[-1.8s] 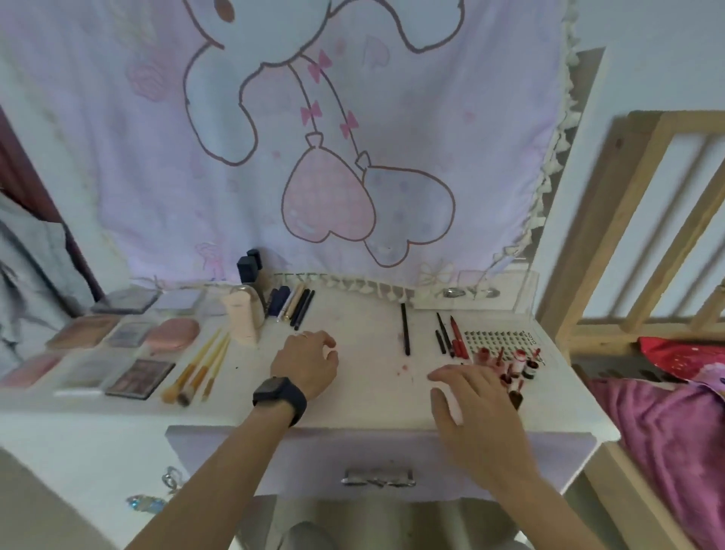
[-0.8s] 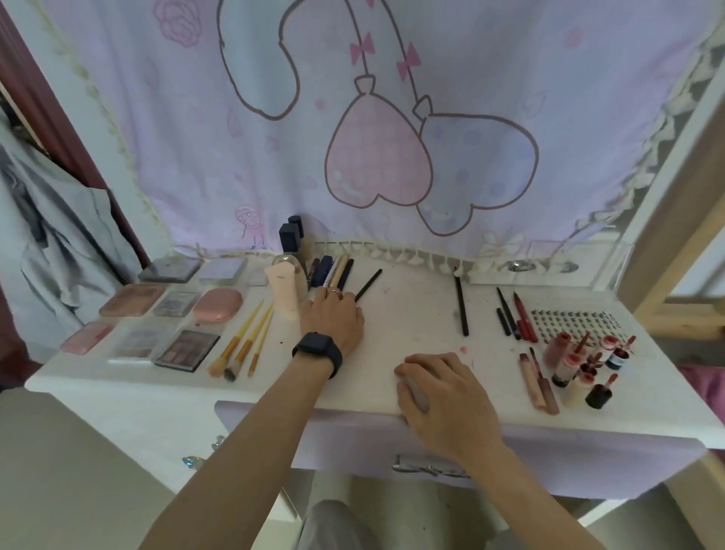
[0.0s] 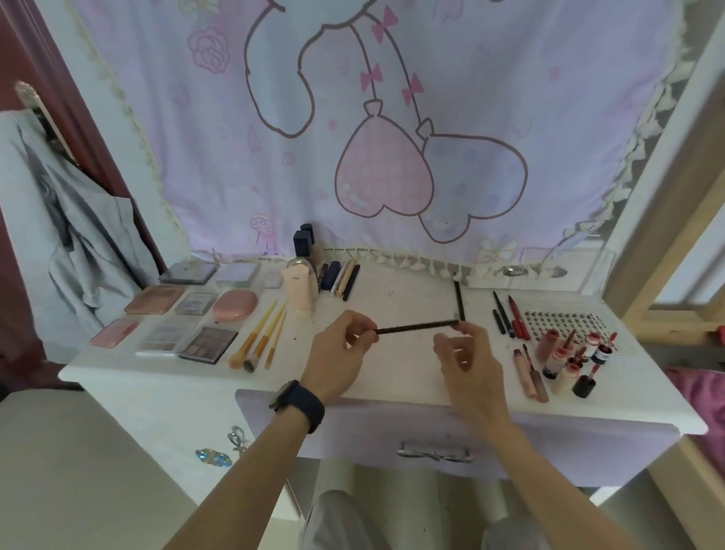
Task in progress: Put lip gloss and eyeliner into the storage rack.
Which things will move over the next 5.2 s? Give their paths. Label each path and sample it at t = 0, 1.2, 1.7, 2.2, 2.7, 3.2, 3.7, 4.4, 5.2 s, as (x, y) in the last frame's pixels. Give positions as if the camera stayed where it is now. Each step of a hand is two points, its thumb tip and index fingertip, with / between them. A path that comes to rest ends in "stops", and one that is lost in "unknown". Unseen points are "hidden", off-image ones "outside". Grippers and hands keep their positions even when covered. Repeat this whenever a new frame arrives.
slim black eyeliner pen: (412, 327) (415, 327) (479, 311) (489, 311) stops
black eyeliner cap: (450, 323) (515, 389) (702, 355) (660, 359) (642, 367) (655, 360) (579, 350) (499, 323) (495, 325)
left hand: (372, 331)/(375, 328) (389, 357)/(400, 346) (486, 324)/(482, 333) (498, 322)/(480, 326) (487, 317)/(486, 324) (506, 312)/(507, 317) (584, 340)/(587, 335) (503, 305)/(497, 313) (501, 308)/(493, 308)
right hand: (436, 334)/(443, 330) (517, 405)/(509, 410) (683, 366)/(693, 367) (652, 369)/(653, 368) (639, 379)/(640, 375) (652, 373)/(644, 364) (579, 367)/(601, 353) (648, 400)/(636, 390) (648, 401)/(634, 389)

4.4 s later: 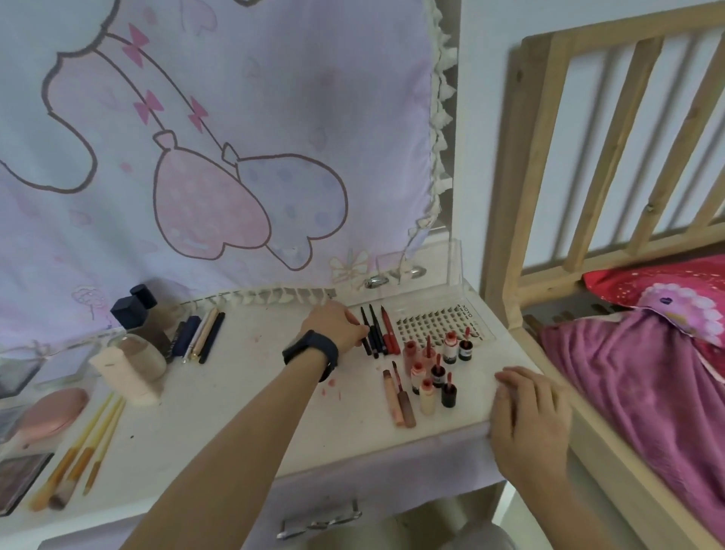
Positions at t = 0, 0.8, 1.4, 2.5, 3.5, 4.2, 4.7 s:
black eyeliner pen: (211, 338) (211, 338) (211, 338) (211, 338) (268, 417) (306, 461) (250, 410)
left hand: (368, 324)/(362, 334) (368, 326)/(364, 326) (348, 328)/(348, 331) (217, 363)/(213, 367) (212, 436)/(224, 429) (249, 471)/(267, 494) (200, 452)/(225, 469)
right hand: (508, 391)/(501, 380) (509, 390)/(501, 378) (505, 394)/(499, 383) (271, 450)/(272, 440) (265, 418)/(285, 427) (318, 436)/(350, 497) (398, 405)/(400, 464)

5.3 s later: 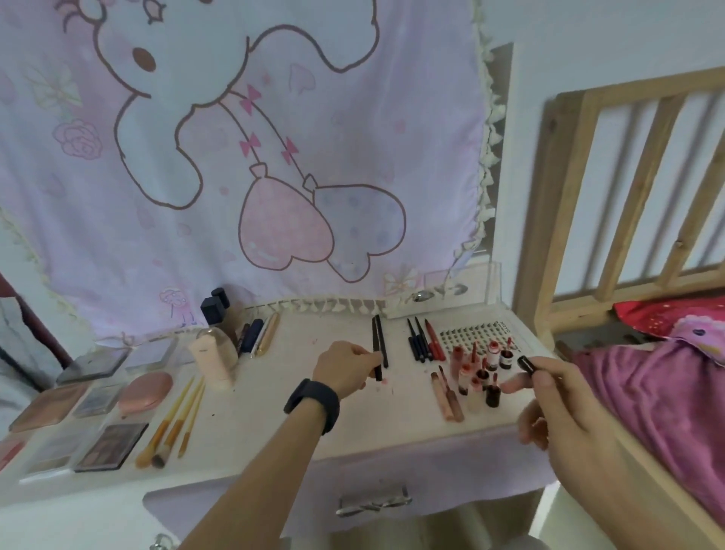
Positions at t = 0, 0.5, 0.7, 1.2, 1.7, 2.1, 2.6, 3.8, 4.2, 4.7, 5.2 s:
black eyeliner pen: (376, 346) (401, 337) stops
black eyeliner cap: (527, 365) (557, 351) (561, 353) (560, 355) (499, 365) (447, 391) (395, 361) (403, 355) (403, 351) (396, 352) (396, 352)
left hand: (379, 352)/(378, 368) (409, 339)/(395, 351) (413, 335)/(397, 345) (411, 340)/(399, 351) (457, 360)/(459, 351) (444, 388)/(445, 386) (393, 344)/(394, 355) (405, 341)/(396, 346) (402, 340)/(399, 344) (325, 376)/(328, 372) (296, 368)/(291, 350)
right hand: (542, 372)/(526, 366) (559, 356)/(553, 351) (565, 361)/(560, 353) (561, 361)/(558, 352) (504, 379)/(509, 366) (450, 407)/(464, 402) (540, 381)/(544, 377) (534, 387)/(528, 381) (534, 387)/(527, 382) (449, 410)/(443, 397) (341, 430)/(338, 413)

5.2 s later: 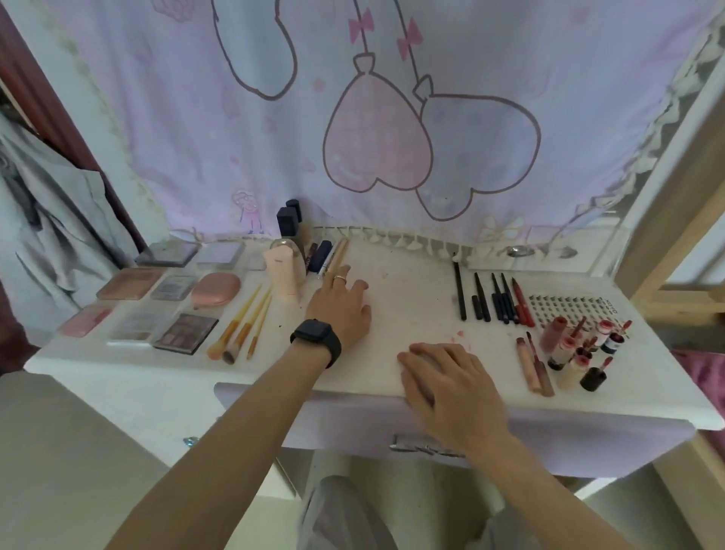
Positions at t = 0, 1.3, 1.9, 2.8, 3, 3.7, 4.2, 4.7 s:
gold mascara tube: (336, 259) (393, 332) (421, 343) (396, 327) (397, 329) stops
mascara wand with gold cap: hidden (435, 333) (447, 354) (443, 329) (443, 332) (444, 333) stops
left hand: (365, 302)/(361, 281) (355, 326)/(373, 333) (405, 326)/(398, 359) (408, 330)/(407, 321) (409, 332)/(408, 322) stops
right hand: (409, 374)/(406, 357) (436, 346)/(434, 336) (450, 338)/(466, 368) (440, 334)/(435, 324) (444, 321)/(436, 328) (447, 339)/(444, 327) (444, 338)/(443, 323) (441, 335)/(443, 322)

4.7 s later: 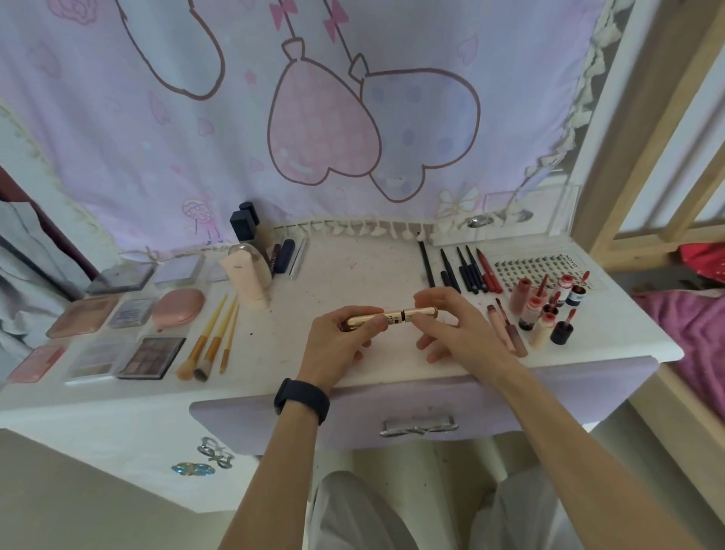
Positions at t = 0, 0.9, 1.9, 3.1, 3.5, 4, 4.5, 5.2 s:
gold mascara tube: (375, 320) (370, 319) (376, 316) (410, 335) (403, 341) (411, 345) (437, 354) (421, 343)
mascara wand with gold cap: (420, 313) (423, 311) (418, 307) (464, 329) (474, 336) (485, 346) (508, 360) (497, 347)
left hand: (381, 316)/(382, 311) (373, 309)/(375, 316) (372, 309)/(380, 306) (415, 335)/(421, 323) (411, 341)/(417, 334) (416, 346)/(426, 338) (439, 355)/(449, 342) (422, 346)/(431, 334)
right hand: (413, 314)/(413, 301) (418, 312)/(416, 301) (409, 300)/(410, 314) (470, 308)/(469, 334) (477, 339)/(473, 333) (498, 351)/(481, 337) (518, 353)/(516, 365) (510, 333)/(507, 353)

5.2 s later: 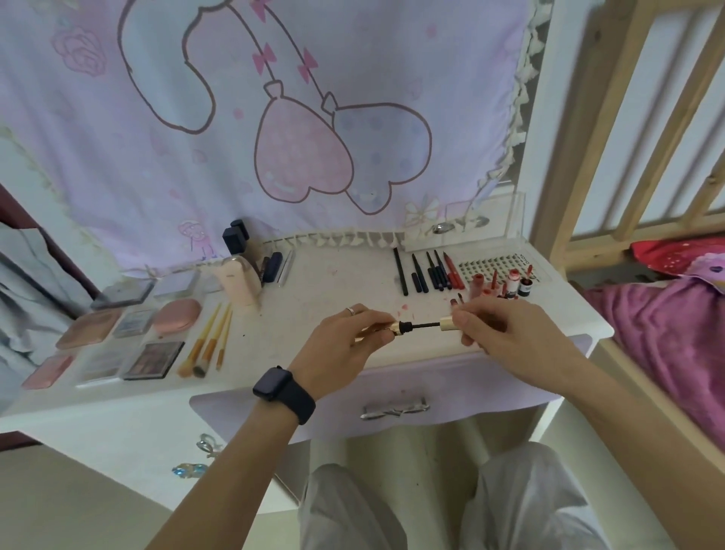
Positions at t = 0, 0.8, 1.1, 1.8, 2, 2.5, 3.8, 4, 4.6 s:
gold mascara tube: (386, 329) (385, 326) (391, 326) (360, 300) (358, 276) (380, 275) (398, 278) (401, 278) (400, 272)
mascara wand with gold cap: (443, 324) (438, 317) (431, 317) (445, 256) (454, 235) (553, 228) (570, 278) stops
left hand: (387, 330)/(395, 321) (383, 327)/(389, 317) (391, 326)/(397, 319) (356, 304)/(360, 296) (358, 286)/(360, 277) (386, 270)/(381, 275) (401, 268)/(398, 274) (405, 262)/(397, 274) (414, 273)/(400, 274)
right hand: (453, 312)/(451, 329) (445, 302)/(442, 315) (432, 312)/(425, 313) (474, 256)/(461, 263) (474, 256)/(458, 253) (565, 245)/(538, 253) (565, 294)/(569, 290) stops

